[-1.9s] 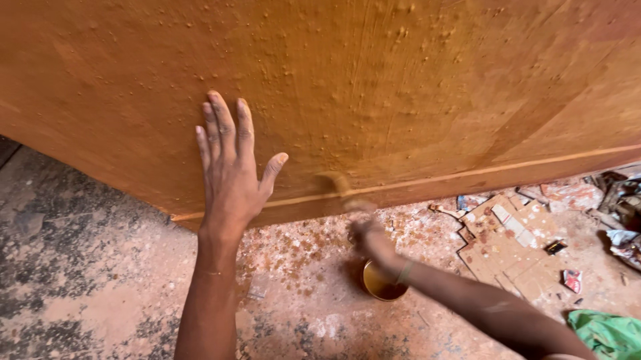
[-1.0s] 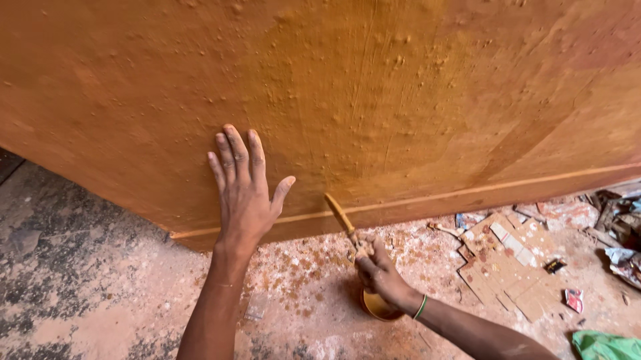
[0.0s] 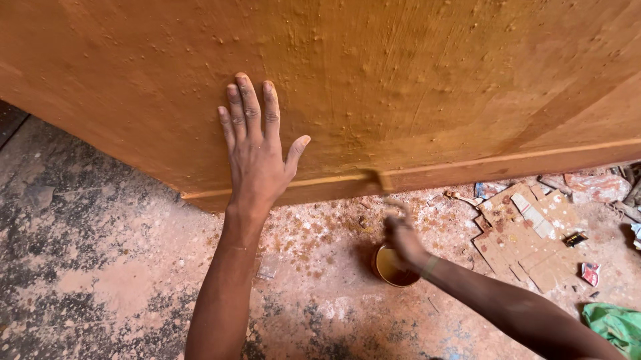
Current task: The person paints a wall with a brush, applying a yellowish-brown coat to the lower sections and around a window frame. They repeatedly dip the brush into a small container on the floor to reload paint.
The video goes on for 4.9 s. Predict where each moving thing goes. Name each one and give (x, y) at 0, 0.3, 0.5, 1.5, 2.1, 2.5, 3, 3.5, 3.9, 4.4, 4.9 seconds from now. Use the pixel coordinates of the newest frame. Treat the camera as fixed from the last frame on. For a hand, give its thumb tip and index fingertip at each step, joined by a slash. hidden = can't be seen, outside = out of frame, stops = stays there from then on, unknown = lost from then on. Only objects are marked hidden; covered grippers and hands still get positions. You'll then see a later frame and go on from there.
wide flat paintbrush: (389, 196) (457, 193) (407, 194) (369, 189) (429, 178) (345, 196) (309, 194) (267, 204) (323, 194) (232, 216) (332, 194)
left hand: (309, 138)/(266, 84) (309, 136)/(261, 86) (307, 138)/(261, 87) (307, 135)/(261, 86) (313, 139)/(267, 88) (348, 235)/(346, 221) (320, 220)/(322, 204) (284, 233)/(288, 232) (334, 219)/(331, 201) (250, 234)/(231, 221) (326, 227)/(329, 228)
right hand: (386, 224)/(390, 202) (441, 199)/(446, 203) (402, 213)/(398, 209) (386, 219)/(377, 201) (416, 202)/(421, 187) (366, 222)/(357, 202) (410, 125)/(416, 98) (427, 142)/(435, 106) (428, 139)/(447, 104) (425, 135)/(444, 100) (426, 136)/(443, 100)

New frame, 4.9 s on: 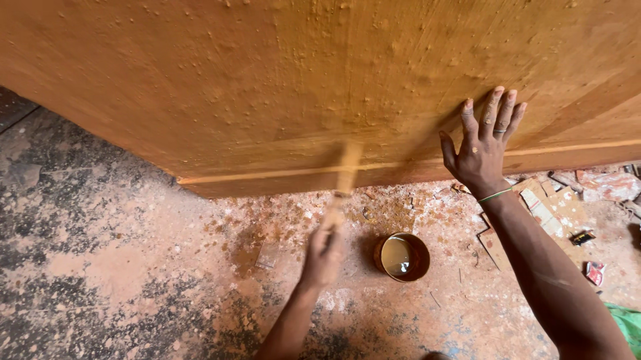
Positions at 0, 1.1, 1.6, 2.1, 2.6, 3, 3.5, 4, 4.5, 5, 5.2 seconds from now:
wide flat paintbrush: (344, 189) (238, 183) (369, 176) (185, 188) (289, 149) (233, 181) (250, 204) (349, 202) (270, 216) (379, 208) (345, 197)
left hand: (335, 223)/(337, 224) (257, 212)/(236, 190) (358, 222)/(358, 195) (217, 217)/(187, 201) (295, 193)/(280, 157) (259, 204)/(248, 192) (269, 224)/(259, 208) (347, 228)/(350, 213) (288, 233)/(276, 221) (371, 230)/(371, 210) (345, 222)/(344, 208)

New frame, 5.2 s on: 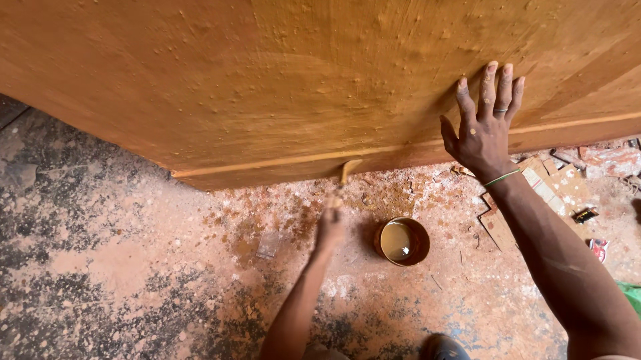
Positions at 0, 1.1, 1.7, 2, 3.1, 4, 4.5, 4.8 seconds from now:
wide flat paintbrush: (340, 187) (277, 192) (367, 178) (238, 196) (280, 163) (358, 157) (190, 161) (367, 144)
left hand: (341, 213)/(340, 199) (293, 214)/(280, 200) (356, 204)/(357, 182) (264, 209)/(253, 198) (300, 193)/(281, 167) (345, 201)/(350, 171) (229, 185)/(199, 164) (348, 193)/(345, 150)

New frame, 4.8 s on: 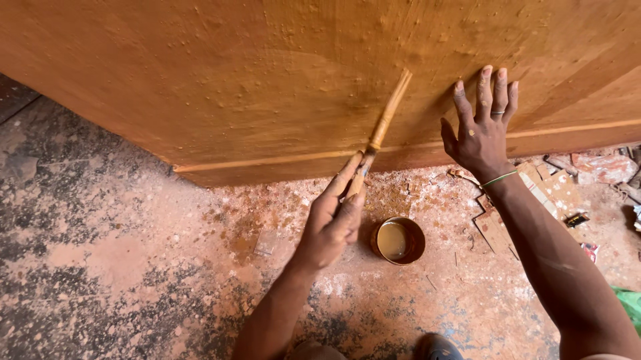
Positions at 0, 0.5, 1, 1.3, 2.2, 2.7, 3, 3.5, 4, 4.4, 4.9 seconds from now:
wide flat paintbrush: (374, 145) (210, 132) (270, 119) (183, 110) (188, 79) (281, 209) (239, 147) (267, 207) (359, 170) (356, 170) (374, 160)
left hand: (353, 192)/(351, 151) (247, 166)/(213, 138) (290, 165)/(272, 128) (220, 156)/(184, 125) (216, 142)/(198, 113) (282, 230)/(279, 219) (247, 202)/(231, 170) (271, 226)/(265, 212) (359, 192)/(361, 180) (359, 201)/(355, 181) (294, 204)/(290, 187)
right hand: (444, 122)/(457, 83) (443, 123)/(455, 86) (441, 124)/(454, 88) (441, 122)/(452, 88) (444, 123)/(456, 90) (442, 123)/(455, 89) (444, 126)/(457, 91) (441, 122)/(454, 84) (441, 121)/(456, 81) (379, 178)/(360, 183) (374, 170)/(364, 180)

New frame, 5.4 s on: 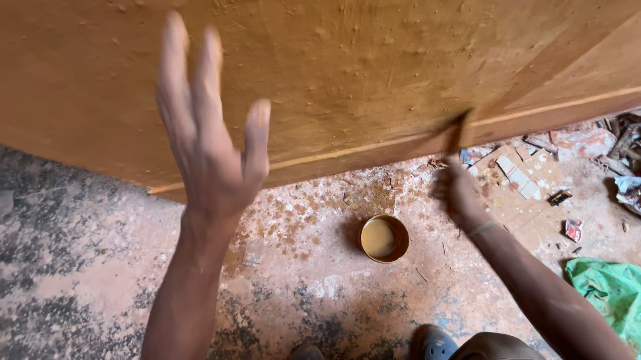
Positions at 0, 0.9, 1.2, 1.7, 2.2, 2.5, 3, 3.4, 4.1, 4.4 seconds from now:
wide flat paintbrush: (455, 148) (506, 117) (473, 108) (392, 113) (527, 111) (425, 157) outside (515, 155) (403, 225) (374, 232)
left hand: (258, 107)/(212, 53) (284, 75)/(232, 19) (305, 69)/(247, 12) (305, 68)/(251, 9) (359, 98)/(337, 35) (369, 131)/(354, 74) (364, 132)/(348, 80) (366, 141)/(335, 90) (399, 284)/(357, 258) (406, 292)/(360, 265)
right hand: (448, 166)/(439, 169) (505, 129)/(490, 129) (464, 121)/(451, 135) (399, 125)/(388, 137) (520, 136)/(518, 151) (432, 177)/(417, 176) outside/(613, 149) (532, 189)/(521, 173) (427, 227)/(414, 222) (382, 236)/(380, 231)

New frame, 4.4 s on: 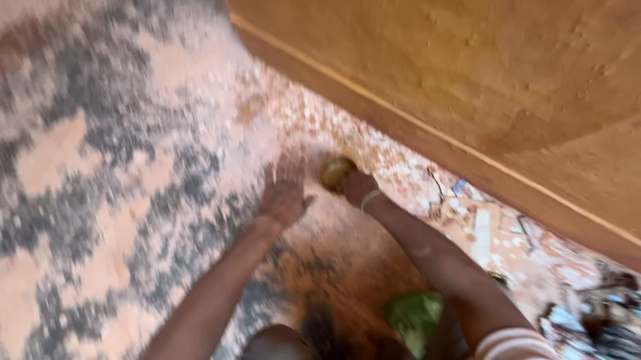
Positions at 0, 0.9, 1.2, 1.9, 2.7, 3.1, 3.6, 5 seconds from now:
wide flat paintbrush: (343, 178) outside outside outside (597, 243) outside outside (623, 175)
left hand: (315, 196)/(302, 154) (448, 129)/(453, 61) (592, 81)/outside outside outside outside (614, 52)/outside (605, 60)/(633, 8)
right hand: (345, 184)/(348, 183) outside outside outside (589, 274)/(589, 266) (612, 262)/(620, 261) outside (601, 216)/(632, 184)

